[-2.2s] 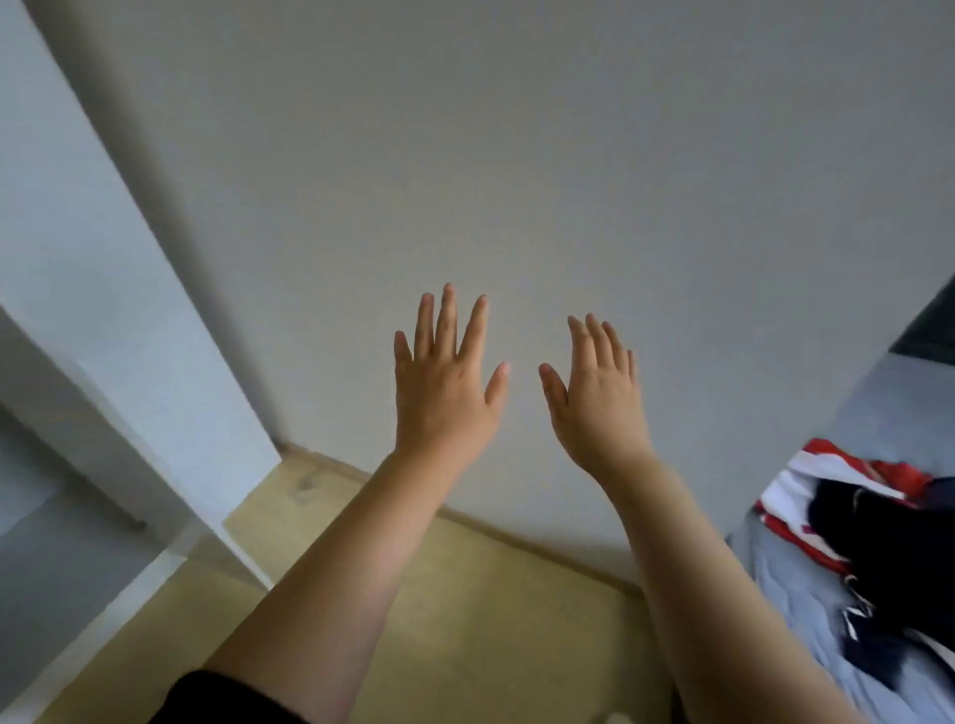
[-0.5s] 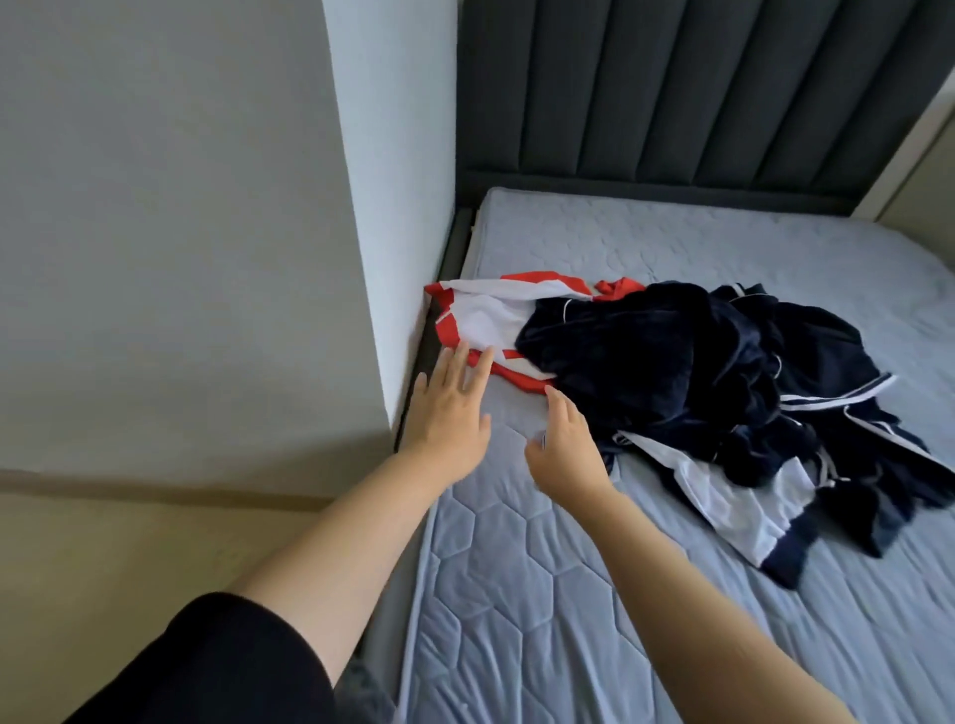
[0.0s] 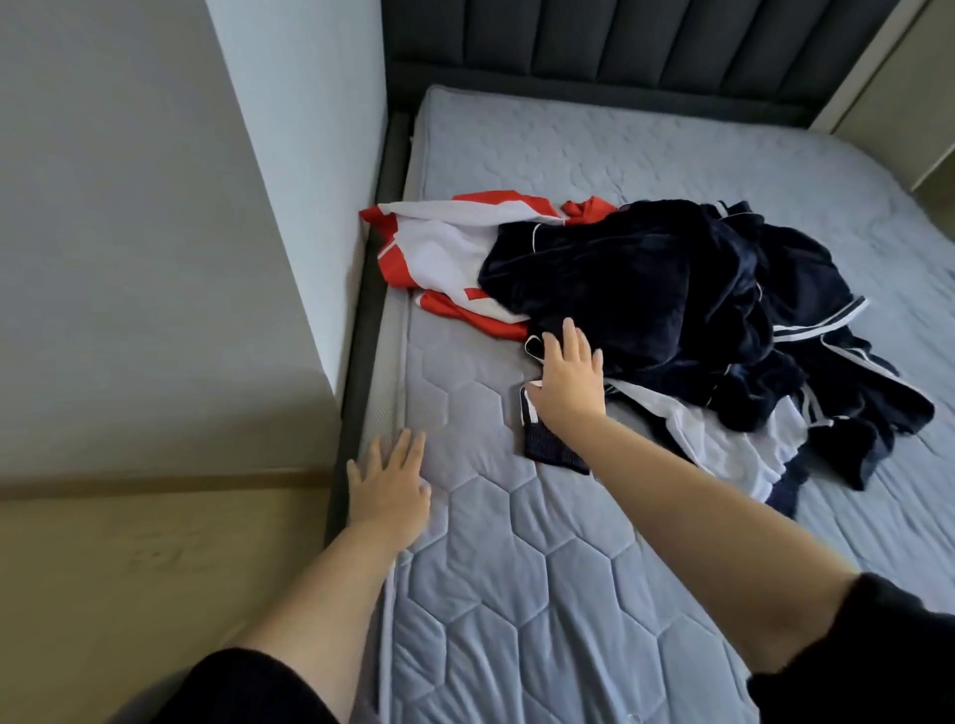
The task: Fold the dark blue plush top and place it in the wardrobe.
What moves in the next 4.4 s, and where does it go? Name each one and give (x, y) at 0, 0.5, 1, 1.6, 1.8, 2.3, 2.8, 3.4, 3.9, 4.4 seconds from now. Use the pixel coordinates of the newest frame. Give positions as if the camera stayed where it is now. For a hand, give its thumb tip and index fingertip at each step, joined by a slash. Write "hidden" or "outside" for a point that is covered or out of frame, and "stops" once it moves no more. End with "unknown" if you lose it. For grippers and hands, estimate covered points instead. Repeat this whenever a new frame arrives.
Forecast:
dark blue plush top: (634, 291) (630, 293) (530, 418) (502, 449) (505, 452) (511, 473) (445, 460) (465, 422) (442, 417) (461, 428)
left hand: (425, 475)/(418, 423) (436, 454)/(429, 408) (380, 398)/(375, 395) (404, 410)/(401, 383) (439, 451)/(442, 474) (474, 590)/(467, 456) (287, 444)/(237, 415) (214, 475)/(217, 464) (400, 501)/(371, 443) (359, 521)/(388, 486)
right hand: (534, 377)/(551, 331) (594, 343)/(586, 328) (494, 404)/(519, 357) (439, 517)/(447, 520) (470, 468)/(478, 419) (520, 448)/(513, 471) (450, 456)/(501, 382) (601, 371)/(600, 392) (454, 461)/(479, 398) (524, 406)/(508, 410)

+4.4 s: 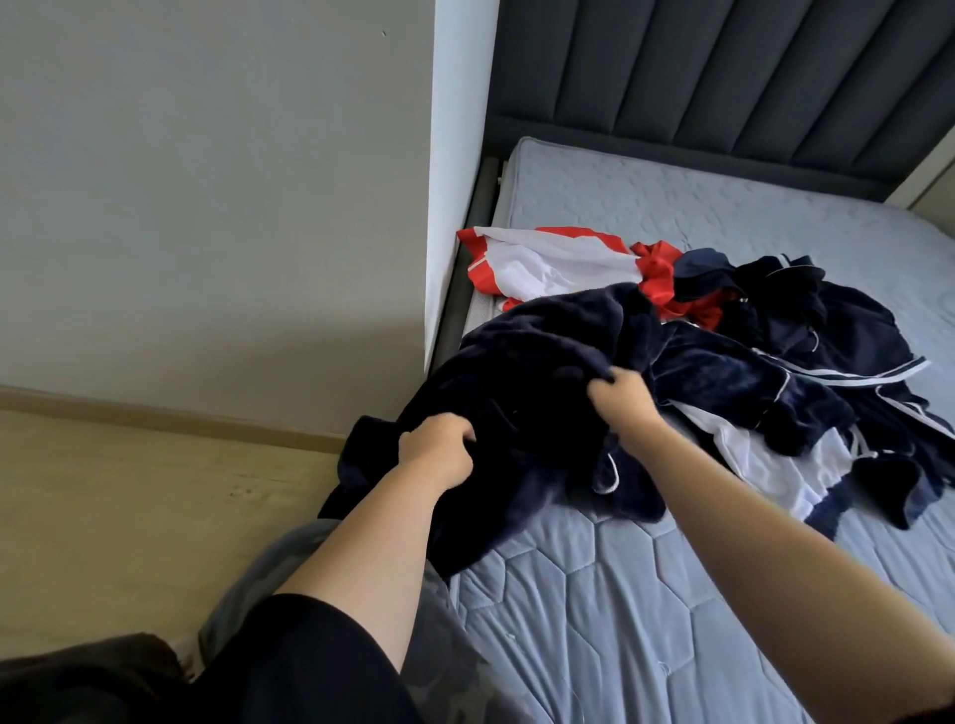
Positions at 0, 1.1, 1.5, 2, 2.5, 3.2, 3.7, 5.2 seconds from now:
dark blue plush top: (530, 411) (536, 425) (538, 427) (537, 449) (537, 454) (534, 458) (515, 456) (518, 455)
left hand: (452, 454)/(475, 434) (464, 418)/(469, 406) (442, 432)/(438, 403) (448, 457)/(447, 390) (393, 412)/(400, 408) (435, 407)/(441, 401) (472, 397)/(439, 353) (482, 341)/(505, 286)
right hand: (594, 386)/(579, 388) (637, 507)/(614, 463) (525, 499)/(531, 442) (569, 434)/(575, 397) (615, 387)/(611, 366) (595, 394)/(621, 399) (532, 412)/(523, 372) (553, 335)/(517, 307)

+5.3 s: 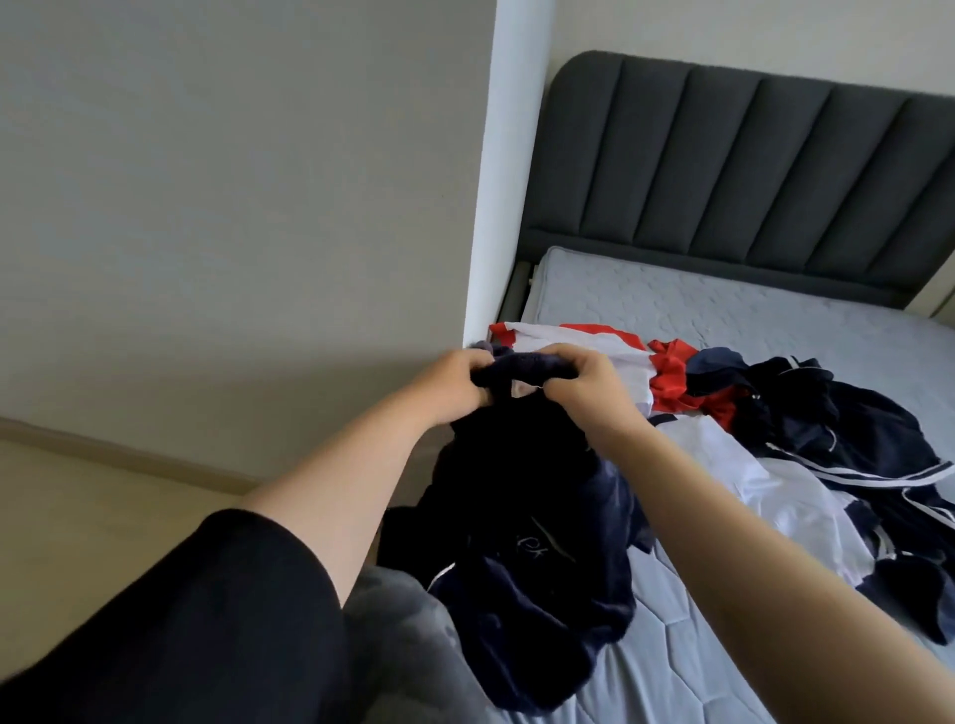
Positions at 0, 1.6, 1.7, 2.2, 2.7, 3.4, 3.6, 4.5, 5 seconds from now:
dark blue plush top: (530, 522) outside outside (32, 414) (404, 156) (691, 387) (667, 457) (614, 559) (588, 545)
left hand: (496, 393)/(502, 387) outside outside outside unknown
right hand: (547, 392)/(523, 370) (122, 155)/(106, 151) (133, 182)/(119, 190) (296, 86)/(315, 83) outside outside (875, 261)/(897, 256) (568, 539)/(586, 505) (568, 560)/(581, 527)

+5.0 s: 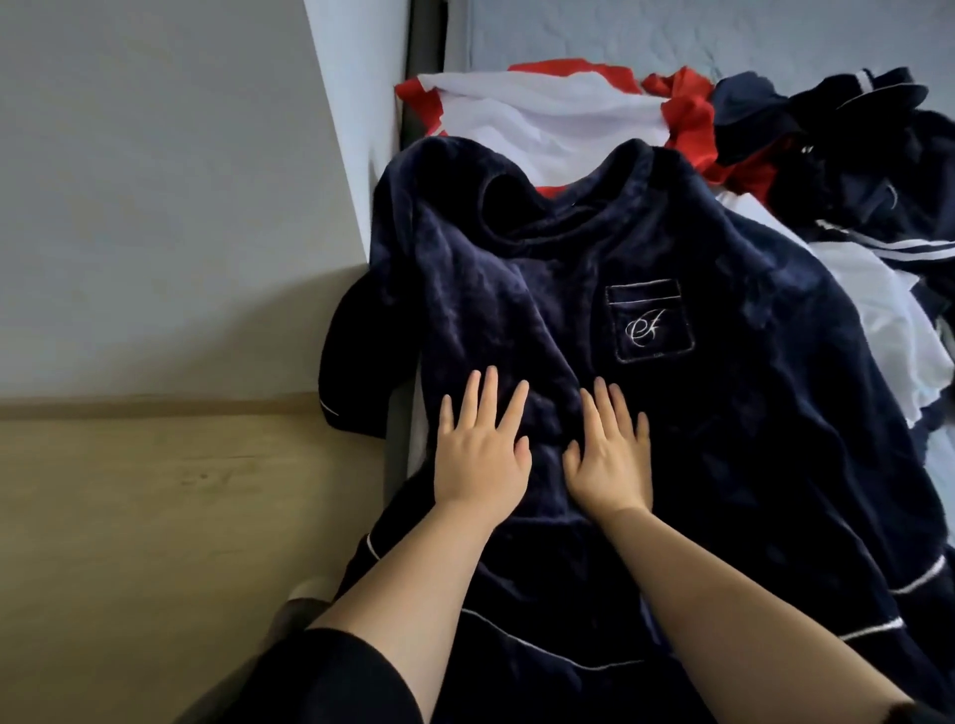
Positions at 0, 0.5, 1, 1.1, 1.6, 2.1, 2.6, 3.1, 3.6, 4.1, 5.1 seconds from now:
dark blue plush top: (597, 418) (626, 453) (649, 508) (653, 523) (657, 553) (641, 509) (646, 531) (635, 512) (633, 503) (646, 540) (632, 491)
left hand: (524, 432)/(518, 376) (443, 525)/(403, 493) (383, 599)/(387, 642) (372, 621)/(406, 659) outside/(480, 642) (348, 673)/(337, 624) (187, 720)/(197, 678) outside/(573, 646) outside/(621, 703) outside (640, 706)/(627, 613)
right hand: (573, 443)/(585, 393) (586, 475)/(599, 419) (580, 603)/(585, 535) (585, 599)/(593, 535) outside/(536, 687) (625, 605)/(636, 582) (584, 656)/(609, 699) outside/(654, 691) outside/(753, 695) (759, 694)/outside outside/(951, 715)

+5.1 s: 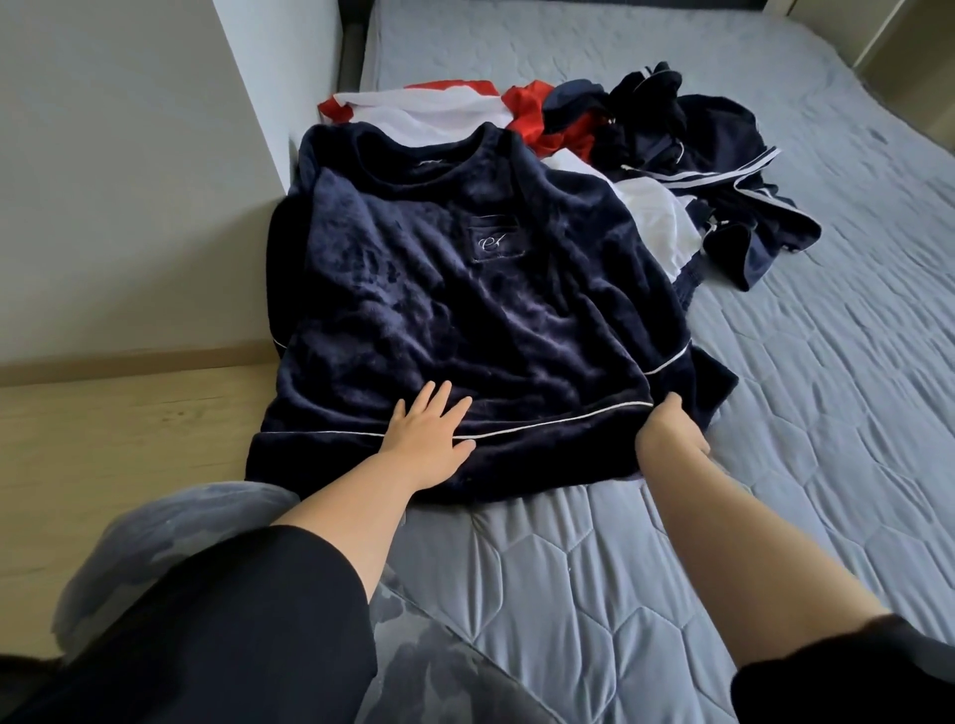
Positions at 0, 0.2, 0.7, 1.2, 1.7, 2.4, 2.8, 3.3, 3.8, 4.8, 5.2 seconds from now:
dark blue plush top: (470, 321) (473, 323) (436, 321) (432, 327) (431, 321) (432, 318) (434, 322) stops
left hand: (469, 435)/(466, 390) (469, 436)/(466, 391) (305, 316)/(338, 334) (402, 423)/(445, 429) (390, 361)/(398, 345) (279, 374)/(248, 344) (442, 377)/(426, 327) (462, 366)/(458, 292) (458, 371)/(451, 310) (367, 336)/(335, 328) (346, 350)/(324, 374)
right hand: (683, 402)/(691, 440) (686, 354)/(696, 362) (420, 350)/(424, 379) (514, 345)/(480, 362) (484, 363)/(461, 363) (491, 373)/(474, 386) (512, 345)/(504, 347) (540, 266)/(529, 266) (571, 203)/(557, 209) (500, 308)/(475, 325) (439, 337)/(439, 353)

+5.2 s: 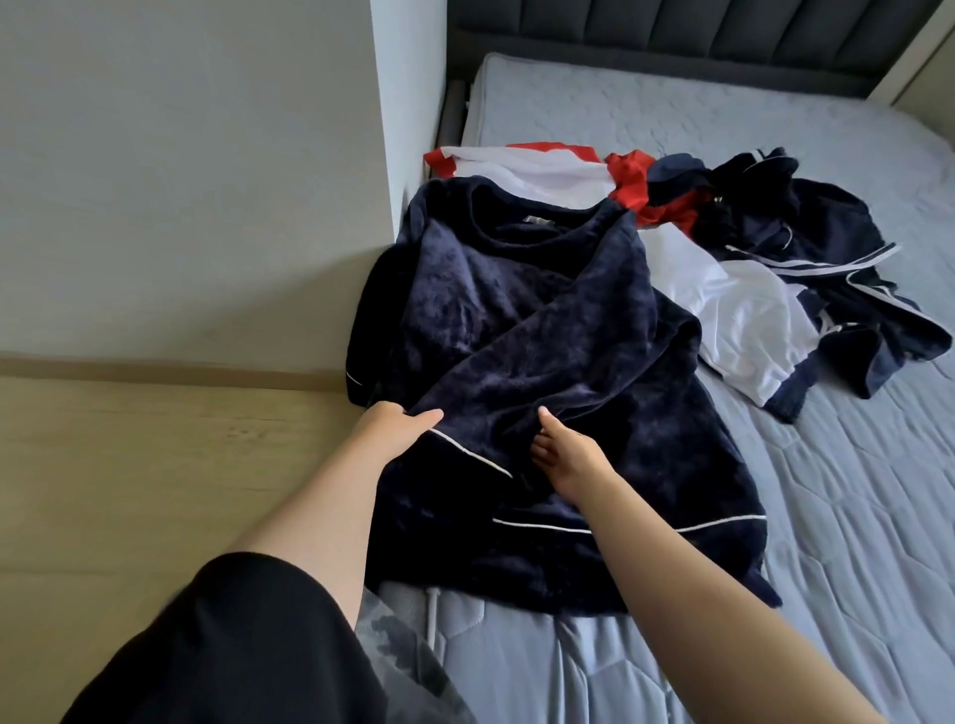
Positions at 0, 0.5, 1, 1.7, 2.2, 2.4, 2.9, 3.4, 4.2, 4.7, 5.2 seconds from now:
dark blue plush top: (537, 396) (532, 392) (535, 391) (532, 397) (532, 396) (528, 396) (540, 397) (542, 397) (542, 393) (543, 376) (538, 367)
left hand: (438, 410)/(412, 431) (398, 390)/(385, 414) (414, 422)/(395, 373) (500, 411)/(490, 395) (544, 382)/(530, 360) (553, 378)/(546, 336) (563, 379)/(552, 337) (503, 375)/(494, 338) (396, 382)/(415, 379) (383, 291)/(387, 296) (378, 304)/(376, 308)
right hand: (534, 409)/(533, 427) (537, 429)/(531, 429) (541, 437)/(544, 449) (592, 397)/(610, 369) (653, 338)/(673, 341) (661, 313)/(661, 332) (683, 321)/(697, 327) (614, 335)/(639, 315) (455, 341)/(481, 328) stops

